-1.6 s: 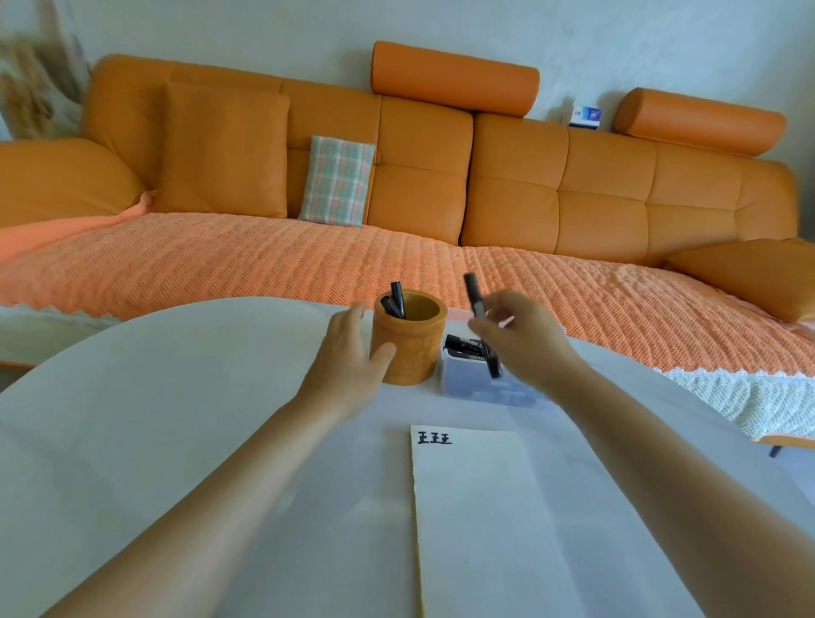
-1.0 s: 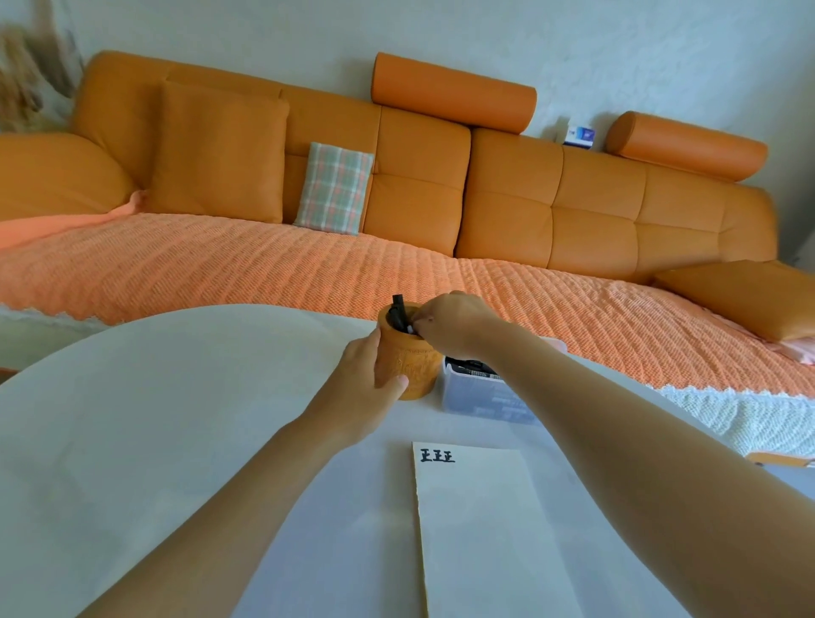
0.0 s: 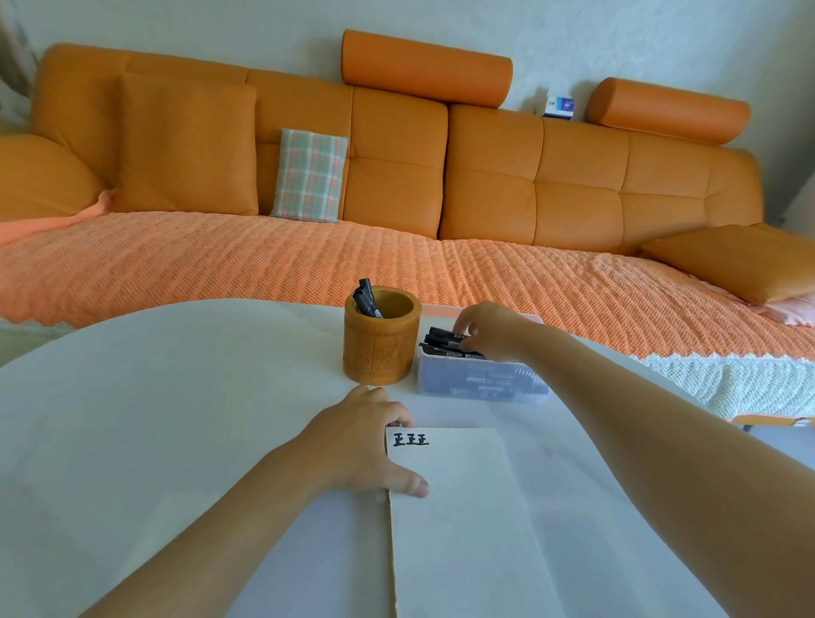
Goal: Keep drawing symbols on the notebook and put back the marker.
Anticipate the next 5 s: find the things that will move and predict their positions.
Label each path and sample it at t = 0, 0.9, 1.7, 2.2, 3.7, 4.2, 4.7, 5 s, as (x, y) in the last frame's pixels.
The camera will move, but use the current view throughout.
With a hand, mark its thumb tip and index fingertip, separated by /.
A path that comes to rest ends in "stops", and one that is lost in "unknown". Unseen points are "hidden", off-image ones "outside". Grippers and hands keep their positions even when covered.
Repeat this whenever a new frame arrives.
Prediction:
black marker: hidden (454, 394) (433, 406) (446, 414) (463, 420) (477, 423) (493, 417) (490, 420)
black marker cap: hidden (423, 413) (406, 402) (421, 411) (406, 408) (393, 426) (376, 433) (375, 445)
left hand: (433, 485)/(418, 421) (422, 412)/(422, 405) (431, 413)/(428, 397) (428, 420)/(436, 408) (412, 407)/(414, 406) (403, 427)/(407, 421) (411, 435)/(407, 412) (422, 456)/(418, 416)
right hand: (461, 341)/(455, 333) (447, 400)/(444, 399) (440, 407)/(426, 396) (436, 418)/(446, 424) (448, 427)/(451, 391) (484, 417)/(446, 381) (455, 426)/(457, 420) (449, 425)/(465, 428)

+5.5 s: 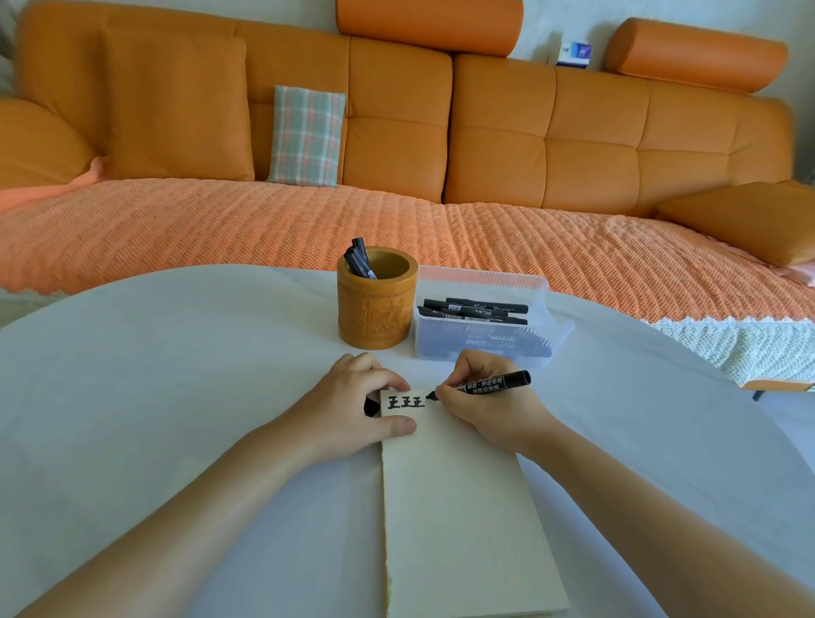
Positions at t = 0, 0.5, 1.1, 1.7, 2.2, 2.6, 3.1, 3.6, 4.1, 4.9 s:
black marker: (484, 385) (482, 391) (485, 391) (486, 394) (480, 362) (449, 383) (436, 373) (425, 379) (423, 368) (384, 223)
black marker cap: (371, 406) (370, 406) (371, 407) (370, 407) (363, 403) (359, 367) (375, 364) (387, 376) hidden hidden
left hand: (418, 418)/(414, 381) (417, 419)/(414, 382) (417, 420)/(414, 383) (419, 421)/(414, 383) (357, 399)/(378, 393) (364, 371)/(367, 366) (378, 367)/(387, 359) (392, 369)/(395, 391) (403, 354)/(403, 375) (364, 311)/(343, 255)
right hand: (439, 390)/(457, 394) (440, 393)/(462, 398) (442, 396)/(463, 398) (444, 402)/(464, 402) (488, 365)/(448, 331) (435, 362)/(422, 349) (439, 378)/(426, 361) (426, 391)/(417, 374) (430, 368)/(418, 383) (383, 219)/(382, 206)

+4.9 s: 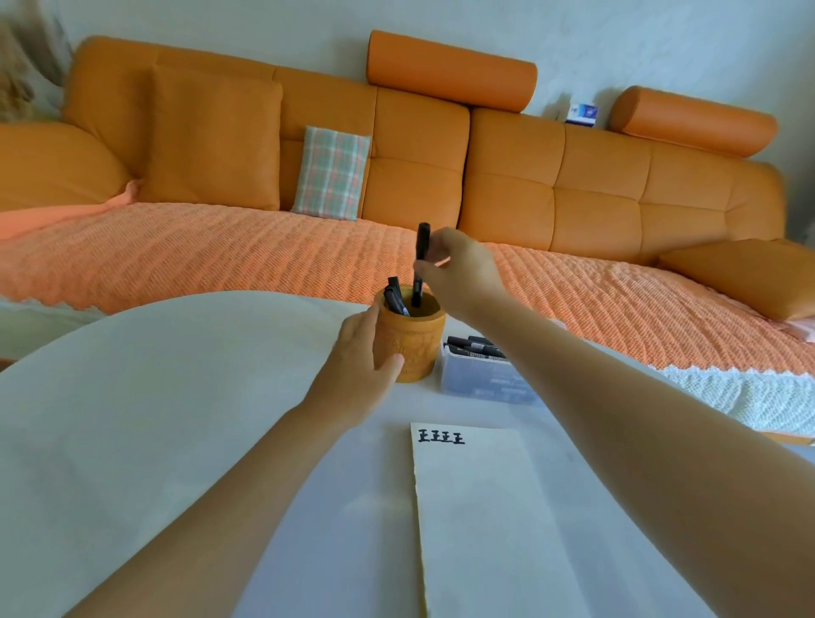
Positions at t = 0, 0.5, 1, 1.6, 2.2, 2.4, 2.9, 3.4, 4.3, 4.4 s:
black marker: (420, 265) (400, 296) stops
black marker: hidden hidden hidden (483, 312) (479, 417) (472, 422) (475, 423) (487, 429) (533, 415) (530, 416)
black marker cap: hidden hidden hidden hidden (455, 412) (450, 417) (456, 421) (460, 423) (429, 429) (421, 416)
left hand: (399, 346)/(383, 292) (393, 342)/(369, 295) (463, 478)/(443, 399) (462, 476)/(450, 409) (464, 420)/(460, 411) (471, 433)/(461, 415) (467, 433)/(464, 421) (466, 431)/(468, 423) (435, 434)/(438, 417) (430, 420)/(430, 403)
right hand: (422, 262)/(420, 249) (433, 278)/(425, 272) (497, 349)/(489, 343) (488, 313)/(470, 309) (471, 418)/(472, 427) (468, 421)/(473, 435) (471, 425)/(483, 437) (460, 453)/(464, 402) (503, 402)/(494, 414) (504, 411)/(492, 404)

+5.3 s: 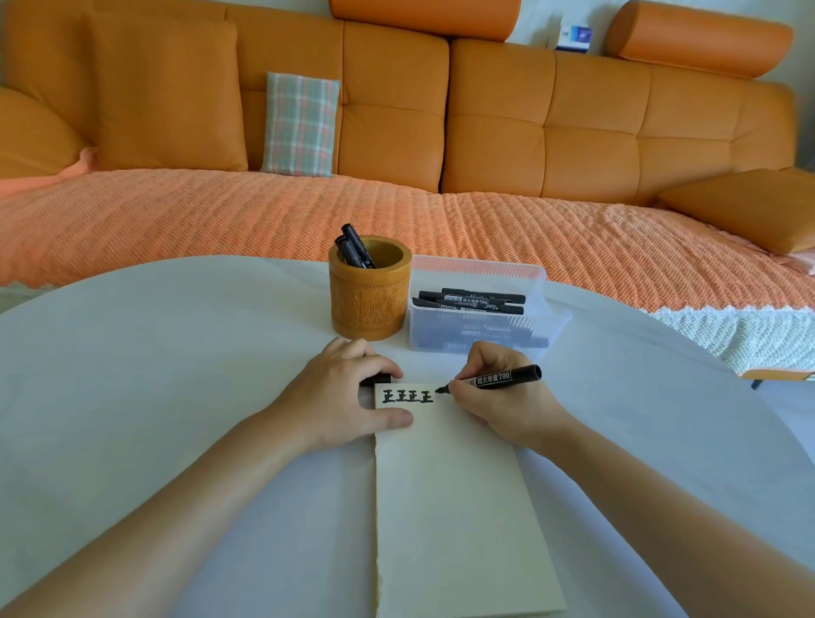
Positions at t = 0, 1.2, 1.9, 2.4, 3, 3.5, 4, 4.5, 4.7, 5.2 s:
black marker: (493, 380) (494, 384) (494, 387) (480, 367) (440, 351) (426, 367) (430, 364) (417, 361) (431, 343) (394, 189)
black marker cap: (377, 380) (377, 380) (377, 379) (369, 374) (372, 343) (388, 363) (402, 363) (387, 358) (412, 330) (391, 154)
left hand: (414, 417)/(405, 375) (415, 417)/(406, 370) (415, 417)/(407, 368) (370, 373)/(384, 357) (375, 349)/(383, 334) (394, 366)/(404, 358) (398, 360)/(409, 376) (398, 362)/(410, 346) (410, 380)/(394, 334) (399, 424)/(393, 369)
right hand: (453, 386)/(473, 387) (454, 390)/(476, 392) (456, 398)/(477, 398) (481, 359)/(442, 329) (450, 350)/(439, 342) (438, 363)/(426, 354) (439, 364)/(425, 364) (427, 358)/(415, 372) (448, 351)/(440, 369) (390, 187)/(386, 182)

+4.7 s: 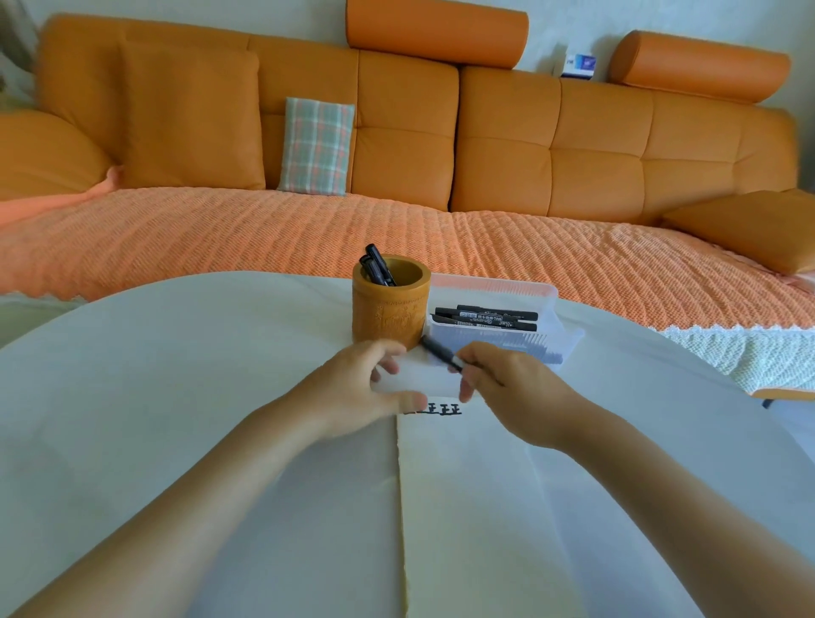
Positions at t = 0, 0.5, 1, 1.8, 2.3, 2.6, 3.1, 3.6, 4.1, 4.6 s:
black marker: (450, 358) (415, 212) (381, 267) hidden hidden hidden hidden hidden hidden hidden
black marker: hidden hidden hidden (468, 293) (472, 384) (468, 388) (459, 396) (459, 394) (488, 360) (519, 374)
black marker cap: (432, 345) (414, 181) hidden hidden hidden hidden hidden hidden hidden hidden
black marker cap: hidden hidden hidden (444, 294) (445, 383) (445, 386) (447, 397) (442, 393) (397, 371) (403, 390)
left hand: (431, 394)/(414, 349) (420, 436)/(412, 383) (415, 429)/(406, 375) (418, 428)/(408, 375) (448, 387)/(460, 372) (458, 393)/(464, 383) (459, 398)/(462, 393) (456, 393)/(458, 392) (401, 369)/(404, 361) (421, 386)/(413, 367)
right hand: (466, 366)/(459, 383) (412, 211)/(408, 207) (450, 262)/(440, 269) (479, 286)/(471, 289) (481, 386)/(473, 387) (461, 391)/(472, 403) (458, 397)/(472, 405) (469, 396)/(464, 397) (505, 372)/(480, 384) (492, 372)/(470, 367)

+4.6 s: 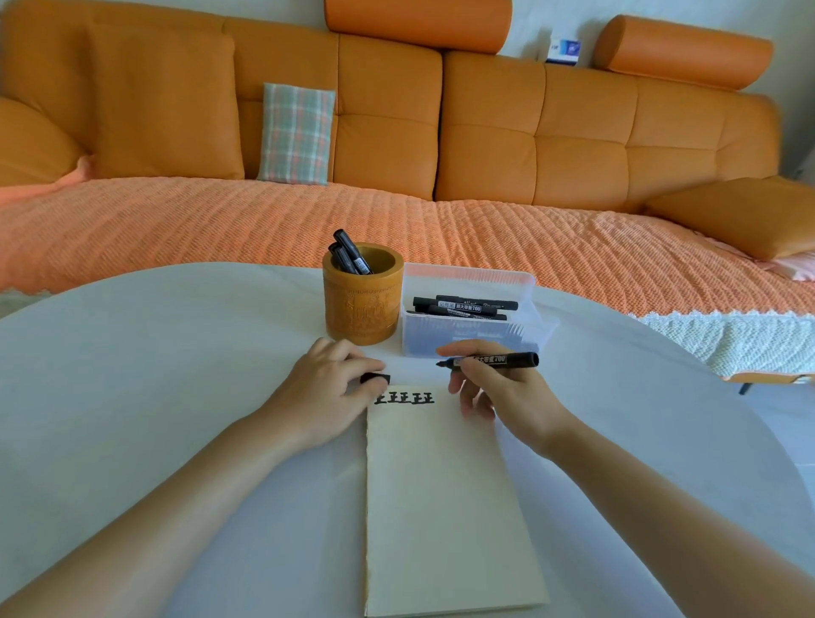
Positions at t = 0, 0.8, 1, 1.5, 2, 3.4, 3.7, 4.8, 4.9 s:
black marker: (490, 362) (489, 383) (491, 386) (493, 386) (492, 389) (439, 346) (440, 361) (425, 378) (421, 376)
black marker cap: (376, 380) (382, 381) (383, 381) (383, 381) (383, 381) (357, 351) (366, 349) (391, 376) (395, 371)
left hand: (392, 376)/(387, 357) (409, 423)/(400, 366) (409, 423)/(401, 365) (412, 427)/(400, 367) (411, 424)/(400, 365) (366, 359)/(371, 331) (373, 358)/(372, 345) (404, 381)/(405, 381) (406, 379)/(408, 375)
right hand: (464, 360)/(442, 355) (451, 386)/(470, 392) (453, 391)/(475, 391) (456, 393)/(479, 397) (453, 396)/(475, 401) (450, 356)/(444, 331) (452, 364)/(439, 356) (429, 381)/(416, 390) (432, 376)/(428, 397)

